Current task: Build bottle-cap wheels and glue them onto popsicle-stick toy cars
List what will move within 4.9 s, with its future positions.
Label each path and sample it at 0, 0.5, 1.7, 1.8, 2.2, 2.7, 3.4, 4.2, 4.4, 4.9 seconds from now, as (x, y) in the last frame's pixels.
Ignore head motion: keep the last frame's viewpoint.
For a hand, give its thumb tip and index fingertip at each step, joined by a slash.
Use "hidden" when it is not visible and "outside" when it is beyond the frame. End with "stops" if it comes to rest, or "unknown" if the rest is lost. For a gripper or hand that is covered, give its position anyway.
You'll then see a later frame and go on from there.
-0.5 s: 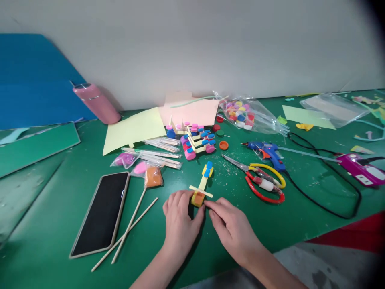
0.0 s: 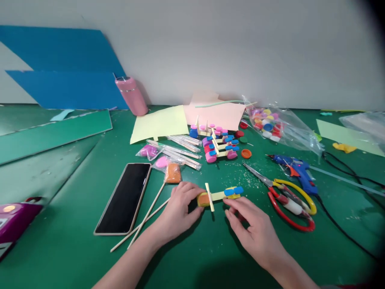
left hand: (200, 205)/(207, 195) (199, 202)/(206, 200) (196, 205)/(204, 201) (195, 204)/(205, 203) (196, 205)/(205, 201) (197, 203)/(203, 192) (195, 208)/(200, 197) (196, 210)/(202, 194) (195, 212)/(200, 194) (197, 219)/(200, 196)
right hand: (230, 214)/(222, 204) (222, 213)/(214, 201) (220, 214)/(211, 197) stops

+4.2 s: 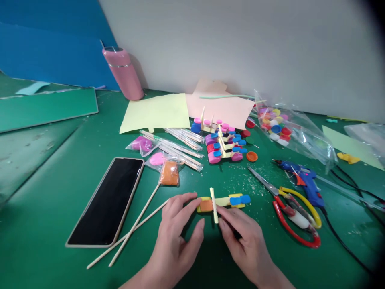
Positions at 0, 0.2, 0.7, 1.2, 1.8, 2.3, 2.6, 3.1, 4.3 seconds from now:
left hand: (197, 221)/(205, 203) (195, 224)/(203, 203) (197, 231)/(202, 205) (199, 237)/(203, 208) (199, 232)/(199, 206) (201, 212)/(205, 200) stops

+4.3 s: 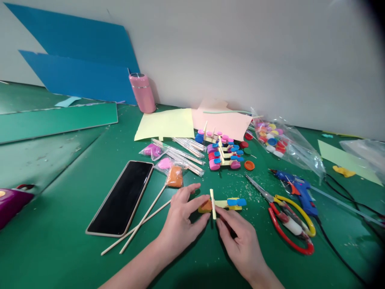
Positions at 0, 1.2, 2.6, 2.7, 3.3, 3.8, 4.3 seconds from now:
yellow-wheeled popsicle-stick toy car: (221, 205) (223, 205) (223, 203) (226, 200) (225, 192) (221, 181) (221, 181)
left hand: (203, 211)/(210, 200) (205, 210)/(208, 195) (201, 209)/(200, 186) (201, 207)/(198, 184) (199, 201)/(201, 190) (200, 201)/(200, 187) (200, 199)/(199, 186)
right hand: (221, 224)/(212, 207) (236, 215)/(244, 187) (238, 210)/(237, 199) (239, 209)/(239, 197) (240, 202)/(238, 191) (240, 189)/(237, 173) (234, 187)/(233, 176)

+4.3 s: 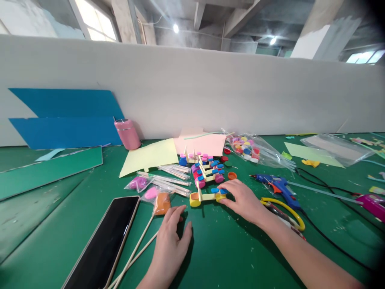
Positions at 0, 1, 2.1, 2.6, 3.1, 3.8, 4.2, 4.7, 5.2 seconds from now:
yellow-wheeled popsicle-stick toy car: (208, 197) (209, 183) (207, 180) stops
green bottle cap: (229, 165) (229, 165) (229, 165) (229, 165) (229, 165) (229, 165) (227, 171) (223, 181) (219, 196)
bag of orange clay: (162, 204) (162, 204) (162, 204) (166, 193) (164, 192) (160, 196) stops
long wooden stick: (131, 255) (131, 255) (131, 255) (128, 247) (125, 239) (131, 232) stops
left hand: (189, 221)/(187, 207) (194, 189)/(195, 177) (198, 220)/(200, 204) (168, 205)/(170, 194) (164, 202)/(165, 200) (221, 208)/(224, 209) (223, 222)/(227, 224) (215, 214)/(220, 215) (212, 210)/(211, 200)
right hand: (221, 199)/(217, 189) (221, 186)/(217, 177) (230, 190)/(225, 176) (215, 242)/(206, 235) (217, 238)/(207, 234) (234, 190)/(228, 183) (225, 164)/(225, 159) (230, 155)/(227, 155) (223, 195)/(215, 187)

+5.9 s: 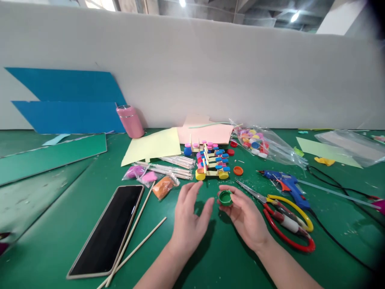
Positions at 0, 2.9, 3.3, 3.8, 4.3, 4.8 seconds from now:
green bottle cap: (226, 197) (221, 197) (218, 199) (215, 200) (213, 200) (214, 203)
red and yellow scissors: (272, 206) (272, 206) (272, 206) (272, 206) (272, 205) (275, 224)
left hand: (206, 200)/(203, 183) (196, 249)/(200, 228) (229, 197)/(228, 187) (215, 198)/(214, 194) (210, 194)/(214, 197) (209, 194)/(221, 197)
right hand: (230, 194)/(222, 188) (227, 195)/(220, 188) (232, 195)/(225, 190) (241, 196)/(237, 186) (283, 220)/(276, 200) (274, 241)/(273, 215)

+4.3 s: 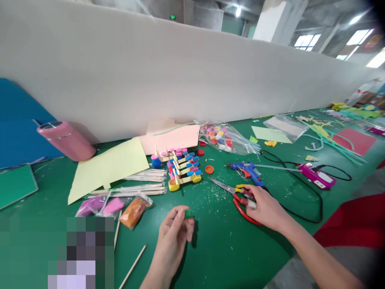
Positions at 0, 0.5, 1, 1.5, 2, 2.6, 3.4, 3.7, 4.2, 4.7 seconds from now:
red and yellow scissors: (240, 195) (243, 214) (222, 225) stops
left hand: (185, 210)/(189, 209) (184, 209)/(196, 208) (180, 206)/(191, 203) (182, 208)/(195, 203) (183, 209)/(190, 202) (183, 211)/(186, 213) (186, 212)/(192, 210) (185, 213)/(190, 208) (184, 213)/(189, 210) (188, 215)/(192, 208)
right hand: (249, 206)/(243, 190) (243, 230)/(240, 207) (220, 247)/(220, 215) (221, 242)/(221, 219) (222, 238)/(225, 223) (220, 240)/(224, 221) (220, 239)/(225, 222) (224, 234)/(226, 225) (225, 236)/(226, 226) (225, 234)/(225, 221)

